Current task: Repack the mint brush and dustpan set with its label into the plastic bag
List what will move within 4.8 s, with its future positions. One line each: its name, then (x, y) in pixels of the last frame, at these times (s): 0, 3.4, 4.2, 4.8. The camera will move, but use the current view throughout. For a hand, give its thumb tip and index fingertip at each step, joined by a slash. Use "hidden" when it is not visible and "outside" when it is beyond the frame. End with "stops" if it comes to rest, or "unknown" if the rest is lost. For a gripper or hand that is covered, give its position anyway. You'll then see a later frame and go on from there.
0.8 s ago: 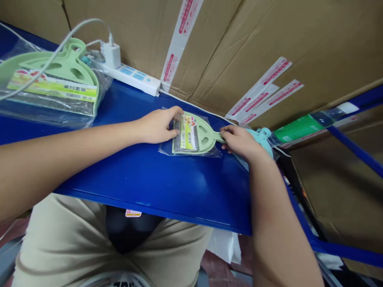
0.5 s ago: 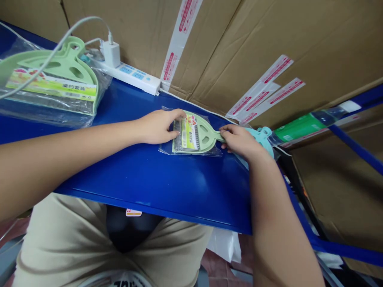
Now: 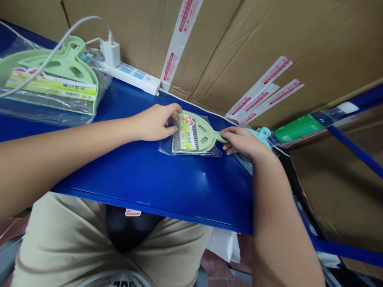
mint dustpan: (261, 139) (246, 149) (192, 140) (183, 136)
mint hand brush: hidden (248, 146) (192, 136) (184, 134)
yellow-green paper label: hidden (247, 150) (177, 145) (160, 141)
clear plastic bag: hidden (243, 152) (192, 146) (181, 143)
left hand: (173, 129)/(182, 114) (162, 124)/(158, 128) (166, 127)/(169, 123) (161, 124)/(162, 124)
right hand: (220, 136)/(218, 136) (259, 132)/(259, 129) (212, 129)/(216, 131) (215, 128)/(216, 131)

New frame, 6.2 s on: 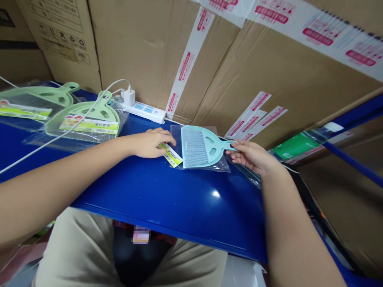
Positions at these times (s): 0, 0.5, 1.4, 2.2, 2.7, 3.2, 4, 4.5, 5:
mint dustpan: (202, 147) (206, 137) (189, 149) (179, 137) (215, 120) (218, 114) (174, 103) (176, 108) (189, 118)
mint hand brush: (205, 147) (209, 138) (194, 149) (184, 138) (225, 116) (236, 133) (213, 138) (208, 144) (206, 143)
yellow-green paper label: (172, 155) (160, 154) (159, 159) stops
clear plastic bag: (200, 151) (201, 143) (201, 159) (233, 170) stops
left hand: (161, 150)/(172, 149) (163, 136)/(169, 138) (171, 139)/(168, 142) (168, 125)/(168, 130) (186, 154)/(189, 139) (190, 146)/(187, 150) (164, 119)/(169, 131) (165, 124)/(166, 134) (188, 156)/(180, 164)
right hand: (229, 147)/(230, 145) (233, 141)/(235, 140) (205, 137)/(211, 143) (196, 146)/(193, 137) (199, 137)/(204, 138) (191, 139)/(191, 143) (217, 142)/(219, 149) (214, 145)/(212, 148) (190, 139)/(192, 147)

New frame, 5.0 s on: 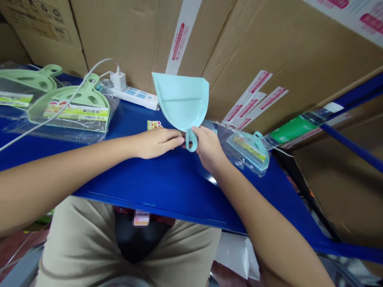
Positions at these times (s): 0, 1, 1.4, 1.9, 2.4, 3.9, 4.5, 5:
mint dustpan: (183, 102) (178, 143) stops
mint hand brush: (211, 127) (211, 127) (211, 127) (205, 128) (203, 105) (179, 142) stops
left hand: (182, 142)/(174, 150) (153, 128)/(151, 119) (152, 127)/(151, 120) (151, 126)/(149, 122) stops
right hand: (185, 124)/(186, 133) (210, 138)/(209, 143) (204, 142)/(208, 140) (211, 141)/(209, 136) (214, 127)/(209, 119) (201, 144)/(197, 144) (194, 150)/(200, 152) (195, 148)/(197, 149)

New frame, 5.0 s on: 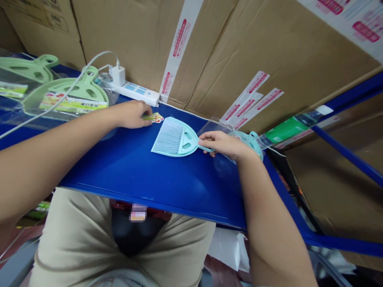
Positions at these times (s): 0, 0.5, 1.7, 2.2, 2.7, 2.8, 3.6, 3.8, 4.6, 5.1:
yellow-green paper label: (154, 118) (154, 122) (155, 123) (154, 123) (156, 119) (156, 118) (171, 125) (173, 137) stops
left hand: (151, 122)/(148, 120) (147, 126)/(150, 120) (145, 130)/(151, 118) (146, 129)/(152, 116) (147, 124)/(154, 117) (147, 123)/(155, 117) (167, 129)/(176, 121) (173, 140)/(180, 130) (168, 137)/(165, 139) (168, 139)/(166, 141)

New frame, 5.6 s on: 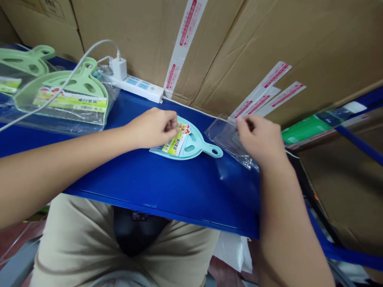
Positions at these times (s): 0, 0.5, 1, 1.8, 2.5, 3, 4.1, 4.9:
mint dustpan: (183, 142) (183, 142) (183, 142) (183, 142) (179, 141) (178, 143) (181, 131) (185, 123)
mint hand brush: (187, 142) (187, 142) (187, 142) (187, 142) (183, 141) (183, 143) (187, 132) (190, 125)
yellow-green paper label: (177, 140) (176, 141) (176, 141) (176, 141) (174, 140) (175, 141) (182, 132) (184, 126)
clear plastic bag: (229, 140) (220, 135) (222, 135) (229, 148) (208, 164) (205, 163) (210, 163) (215, 141)
left hand: (173, 132)/(171, 135) (181, 124)/(166, 132) (184, 109)/(179, 82) (178, 119)/(157, 123) (172, 127)/(156, 127) (171, 130)/(159, 130) (176, 115)/(174, 119) (168, 111)/(169, 111)
right hand: (231, 121)/(232, 131) (222, 134)/(213, 131) (223, 137)/(222, 141) (229, 150)/(225, 149) (210, 154)/(203, 150) (207, 155)/(202, 153) (209, 147)/(199, 132) (247, 131)/(244, 134)

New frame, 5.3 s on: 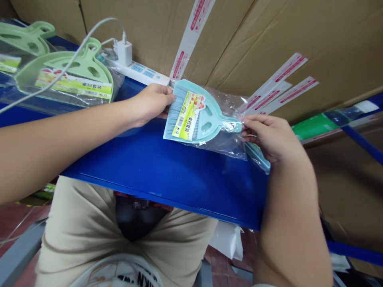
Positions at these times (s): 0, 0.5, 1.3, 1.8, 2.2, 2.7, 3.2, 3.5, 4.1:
mint dustpan: (194, 115) (191, 111) (199, 108) (200, 108) (198, 109) (196, 110) (195, 111) (196, 112) (197, 104)
mint hand brush: (199, 116) (196, 114) (203, 111) (204, 110) (202, 111) (201, 111) (200, 112) (200, 113) (202, 106)
yellow-green paper label: (189, 116) (179, 114) (190, 108) (191, 100) (192, 105) (188, 107) (188, 109) (187, 110) (194, 101)
clear plastic bag: (220, 128) (209, 125) (210, 120) (209, 118) (207, 119) (204, 118) (203, 119) (204, 120) (207, 114)
left hand: (175, 101)/(177, 101) (170, 96)/(171, 97) (182, 109)/(168, 109) (178, 110)/(168, 110) (181, 117)/(170, 117) (177, 111)/(179, 107) (174, 113)/(178, 110) (175, 117)/(178, 114) (170, 90)/(172, 91)
right hand: (239, 124)/(240, 122) (217, 125)/(225, 126) (221, 123)/(232, 122) (221, 122)/(233, 121) (218, 123)/(230, 122) (218, 121)/(227, 122) (217, 121)/(227, 122) (217, 120)/(227, 122) (222, 118)/(232, 120)

